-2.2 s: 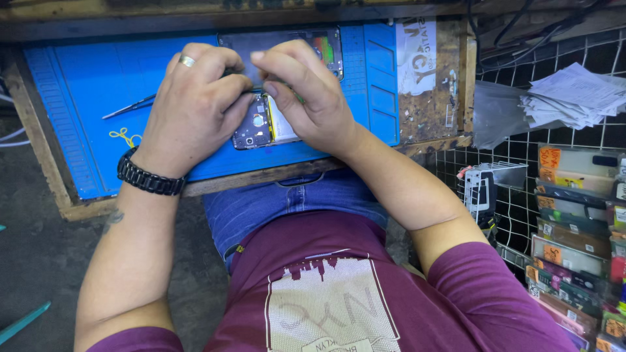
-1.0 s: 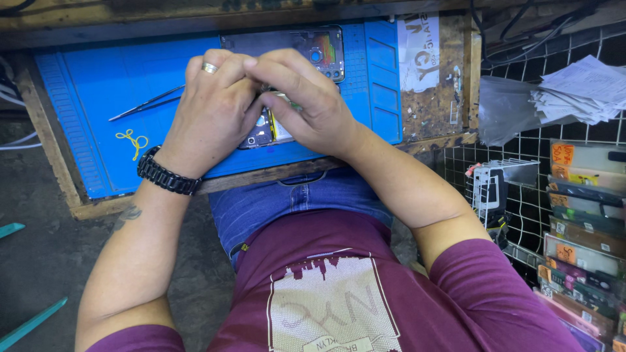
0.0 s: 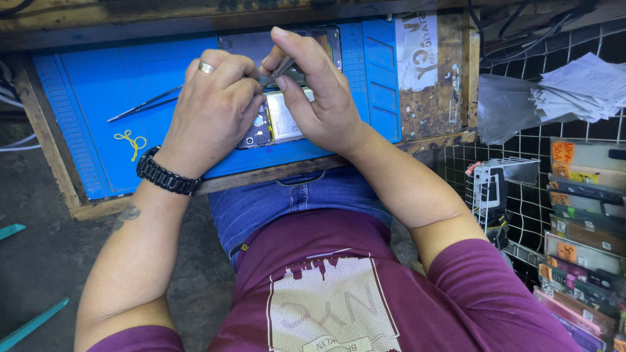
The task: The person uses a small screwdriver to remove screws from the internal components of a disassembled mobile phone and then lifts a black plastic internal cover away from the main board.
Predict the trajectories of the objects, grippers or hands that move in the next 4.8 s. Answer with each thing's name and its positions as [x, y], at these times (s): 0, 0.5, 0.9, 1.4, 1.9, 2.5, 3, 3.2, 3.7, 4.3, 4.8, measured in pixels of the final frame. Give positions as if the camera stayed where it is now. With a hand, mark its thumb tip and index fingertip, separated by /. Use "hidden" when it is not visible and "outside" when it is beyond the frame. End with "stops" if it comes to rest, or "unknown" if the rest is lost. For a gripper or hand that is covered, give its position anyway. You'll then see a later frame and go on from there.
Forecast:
small grey screwdriver: [281, 68] [278, 72] [269, 77] [269, 77] [266, 80] [268, 82] [268, 83] [268, 81] [272, 78] [288, 63] [264, 89]
left hand: [263, 102]/[256, 94] [244, 85]/[240, 86] [247, 93]/[242, 90] [247, 95]/[241, 91] [246, 94]/[242, 89] [263, 102]/[258, 91] [262, 97]/[256, 90] [251, 96]/[250, 89] [252, 99]/[244, 93] [242, 76]/[243, 69] [209, 94]/[197, 84]
right hand: [281, 78]/[277, 33] [278, 83]/[275, 39] [271, 87]/[260, 46] [270, 88]/[260, 50] [267, 91]/[254, 55] [271, 88]/[258, 55] [271, 89]/[256, 57] [273, 86]/[259, 54] [274, 86]/[264, 52] [286, 74]/[298, 30] [261, 98]/[261, 64]

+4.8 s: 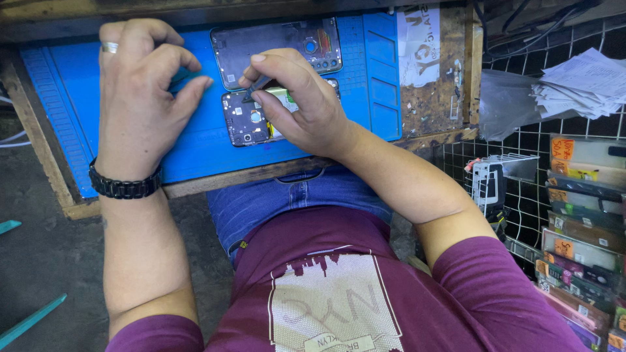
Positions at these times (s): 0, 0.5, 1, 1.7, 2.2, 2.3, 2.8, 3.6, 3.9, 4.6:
small grey screwdriver: [259, 84] [244, 81] hidden hidden hidden hidden hidden [231, 78] [249, 56] [240, 76]
teal plastic pry tool: [180, 84] [190, 83] [191, 83] [192, 83] [193, 86] [194, 85] [195, 68] [205, 69] hidden hidden
left hand: [202, 89]/[190, 78] [214, 104]/[194, 85] [215, 98]/[196, 83] [216, 105]/[195, 82] [217, 105]/[202, 89] [216, 107]/[201, 85] [223, 106]/[220, 86] [227, 108]/[222, 87] [229, 100]/[216, 99] [220, 98]/[215, 93]
right hand: [256, 93]/[256, 57] [244, 91]/[243, 58] [223, 97]/[195, 73] [237, 93]/[204, 69] [238, 88]/[214, 69] [231, 96]/[211, 72] [227, 93]/[203, 69] [240, 81]/[215, 51] [254, 61]/[246, 22] [246, 81]/[225, 47]

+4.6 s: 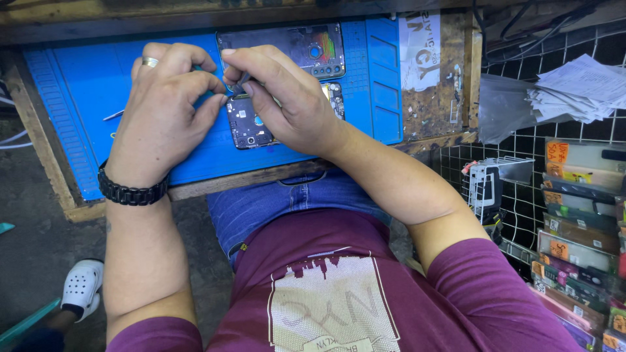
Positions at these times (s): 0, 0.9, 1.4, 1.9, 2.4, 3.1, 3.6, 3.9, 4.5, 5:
small grey screwdriver: [242, 79] [267, 63] [236, 92] hidden hidden hidden hidden hidden [238, 89] [268, 52]
left hand: [221, 100]/[216, 96] [230, 80]/[231, 70] [220, 101]/[209, 84] [215, 99]/[207, 86] [213, 98]/[204, 87] [215, 101]/[204, 90] [215, 94]/[204, 90] [212, 93]/[204, 87] [223, 100]/[217, 91] [239, 82]/[235, 74]
right hand: [247, 84]/[227, 51] [273, 64]/[273, 22] [242, 98]/[227, 70] [228, 110]/[207, 92] [231, 107]/[202, 84] [229, 108]/[204, 90] [231, 109]/[203, 88] [230, 113]/[203, 84] [244, 93]/[229, 58] [268, 63]/[275, 16]

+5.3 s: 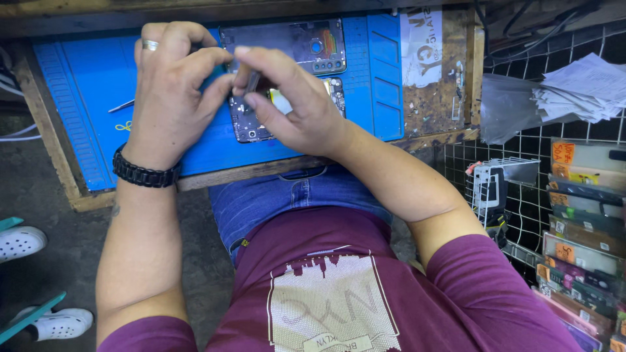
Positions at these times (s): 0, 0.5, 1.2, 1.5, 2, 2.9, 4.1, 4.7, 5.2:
small grey screwdriver: [252, 81] [239, 104] hidden hidden hidden hidden hidden [244, 101] [239, 106]
left hand: [235, 78]/[232, 58] [232, 100]/[221, 76] [228, 101]/[223, 76] [234, 106]/[224, 79] [232, 105]/[221, 77] [227, 99]/[221, 79] [231, 99]/[217, 80] [220, 131]/[219, 111] [219, 134]/[224, 110]
right hand: [249, 96]/[241, 50] [240, 116]/[224, 84] [234, 131]/[208, 122] [234, 151]/[202, 153] [226, 145]/[214, 133] [237, 131]/[209, 115] [235, 134]/[212, 127] [250, 108]/[232, 74] [246, 112]/[223, 81]

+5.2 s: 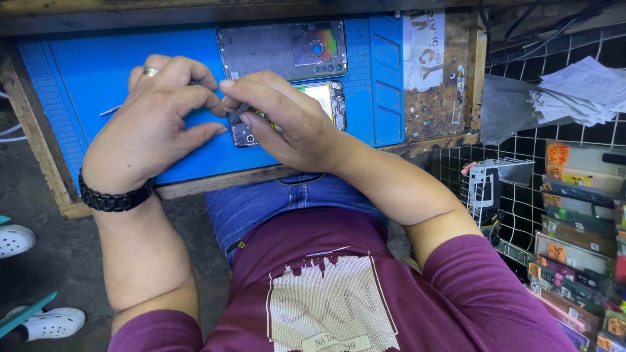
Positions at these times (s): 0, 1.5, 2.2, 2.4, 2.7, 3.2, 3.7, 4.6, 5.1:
small grey screwdriver: [241, 110] [255, 108] hidden hidden hidden hidden hidden [261, 106] [257, 110]
left hand: [219, 136]/[224, 112] [230, 110]/[215, 74] [228, 112]/[216, 72] [226, 110]/[214, 72] [227, 112]/[213, 74] [228, 109]/[213, 74] [227, 111]/[213, 76] [238, 131]/[238, 117] [238, 133]/[240, 123]
right hand: [247, 115]/[225, 85] [256, 114]/[240, 80] [241, 133]/[226, 117] [245, 139]/[231, 112] [240, 127]/[222, 107] [244, 124]/[227, 104] [243, 137]/[223, 111] [263, 115]/[252, 79] [258, 120]/[241, 82]

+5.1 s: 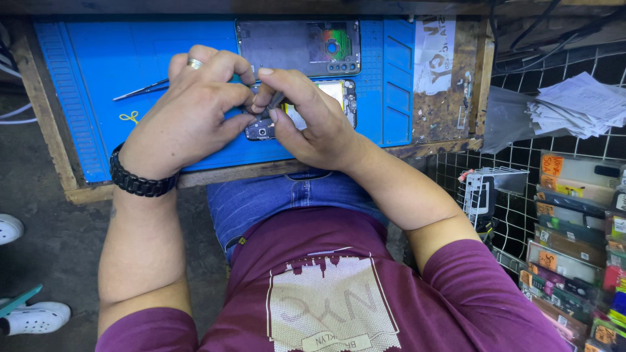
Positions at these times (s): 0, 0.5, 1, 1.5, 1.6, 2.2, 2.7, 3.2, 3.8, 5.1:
small grey screwdriver: [274, 101] [272, 101] [294, 88] [263, 113] [258, 117] hidden hidden hidden hidden [252, 124]
teal plastic pry tool: hidden hidden [235, 68] [225, 53] hidden hidden hidden hidden hidden hidden
left hand: [251, 124]/[254, 114] [253, 129]/[254, 114] [257, 111]/[255, 99] [254, 105]/[251, 68] [251, 108]/[248, 62] [259, 108]/[243, 62] [256, 103]/[242, 62] [252, 101]/[241, 62] [249, 101]/[243, 61] [244, 104]/[242, 90]
right hand: [273, 111]/[262, 71] [273, 111]/[260, 73] [285, 99]/[299, 55] [262, 125]/[257, 87] [259, 129]/[253, 95] [242, 144]/[229, 132] [241, 135]/[223, 127] [244, 143]/[225, 125] [250, 134]/[230, 116] [255, 128]/[243, 103]

